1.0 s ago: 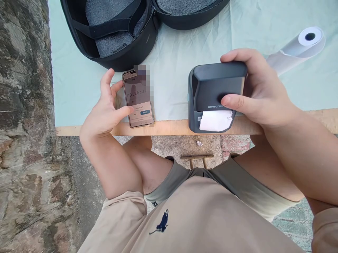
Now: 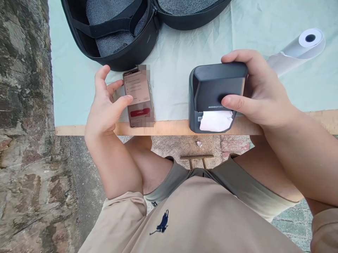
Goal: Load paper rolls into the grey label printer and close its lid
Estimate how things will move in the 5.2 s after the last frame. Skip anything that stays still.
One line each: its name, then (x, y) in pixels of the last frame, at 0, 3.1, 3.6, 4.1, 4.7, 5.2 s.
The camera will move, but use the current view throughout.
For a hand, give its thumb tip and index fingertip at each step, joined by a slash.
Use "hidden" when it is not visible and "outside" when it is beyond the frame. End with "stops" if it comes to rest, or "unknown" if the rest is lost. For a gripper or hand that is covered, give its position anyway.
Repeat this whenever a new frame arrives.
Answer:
grey label printer: (216, 97) (215, 97) (215, 98) (215, 97) (216, 97) (226, 85)
right hand: (221, 103)/(221, 65) (219, 106)/(218, 66) (220, 105)/(220, 65) (219, 105)/(220, 66) (218, 106)/(219, 65) (238, 93)/(241, 45)

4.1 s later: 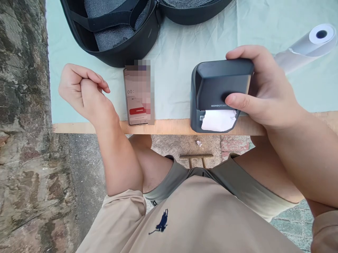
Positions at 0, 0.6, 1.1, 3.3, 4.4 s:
grey label printer: (219, 96) (220, 95) (231, 82) (196, 76) (191, 75)
thin paper roll with wide black core: hidden hidden hidden (302, 14) (236, 70)
left hand: (98, 84)/(98, 81) (97, 70)/(108, 105) (196, 62)/(221, 64) (167, 61)/(200, 62) (161, 62)/(192, 61)
right hand: (224, 104)/(225, 63) (222, 105)/(224, 62) (245, 91)/(248, 40) outside/(273, 11) outside

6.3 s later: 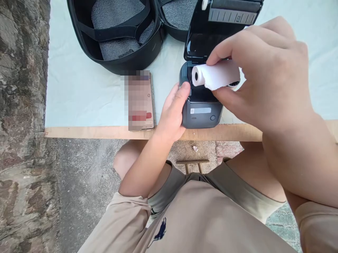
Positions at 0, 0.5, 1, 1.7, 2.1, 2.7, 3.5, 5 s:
grey label printer: (202, 95) (203, 96) (196, 89) (204, 91) (200, 91) (203, 98) (201, 96) (201, 94)
thick white paper roll with narrow core: (215, 74) (205, 84) (198, 88) (207, 93) hidden hidden hidden hidden
left hand: (181, 75)/(199, 76) (186, 80)/(200, 81) (193, 90)/(188, 76) (203, 98)/(195, 80) (194, 94)/(191, 76) (199, 88)/(201, 85) (175, 81)/(190, 86) (177, 81)/(200, 84)
right hand: (221, 77)/(210, 66) (214, 76)/(209, 80) (200, 107)/(201, 110) (248, 38)/(249, 1) (212, 95)/(209, 88) (208, 101)/(203, 76) (211, 108)/(201, 84) unknown

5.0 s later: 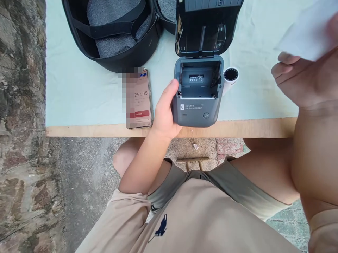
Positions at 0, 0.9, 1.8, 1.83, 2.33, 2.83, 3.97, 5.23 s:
grey label printer: (198, 90) (198, 89) (199, 89) (200, 89) (201, 92) (198, 90) (210, 94) (205, 95)
thin paper roll with wide black core: (229, 79) (229, 79) (273, 50) (273, 48) (208, 77) (198, 89) hidden hidden
left hand: (173, 77)/(196, 79) (173, 76)/(196, 75) (176, 76)/(195, 77) (177, 76)/(196, 78) (186, 78)/(197, 74) (195, 90)/(189, 79) (189, 112)/(178, 62) (128, 103)/(115, 81)

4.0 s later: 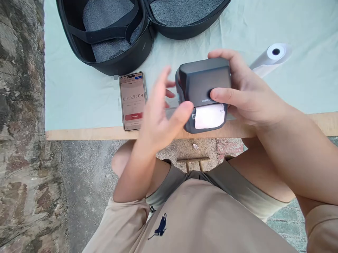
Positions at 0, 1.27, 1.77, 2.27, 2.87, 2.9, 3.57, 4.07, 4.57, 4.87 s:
left hand: (181, 114)/(170, 65) (125, 106)/(111, 85) (129, 108)/(115, 85) (128, 107)/(112, 82) (101, 102)/(108, 99) (100, 101)/(108, 97) (121, 101)/(122, 93) (119, 102)/(124, 94) (120, 104)/(123, 93) (122, 106)/(123, 93)
right hand: (207, 95)/(208, 58) (201, 104)/(203, 65) stops

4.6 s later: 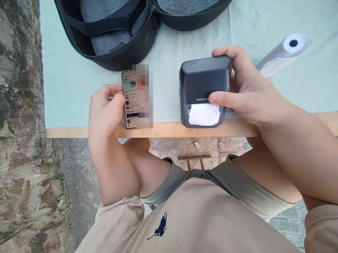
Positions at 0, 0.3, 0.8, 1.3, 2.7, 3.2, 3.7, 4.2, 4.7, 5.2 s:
left hand: (121, 100)/(124, 89) (123, 103)/(124, 89) (124, 105)/(124, 89) (125, 104)/(124, 88) (126, 99)/(124, 88) (116, 92)/(122, 76) (121, 96)/(123, 76) (125, 104)/(119, 77) (125, 97)/(121, 77) (126, 103)/(120, 78)

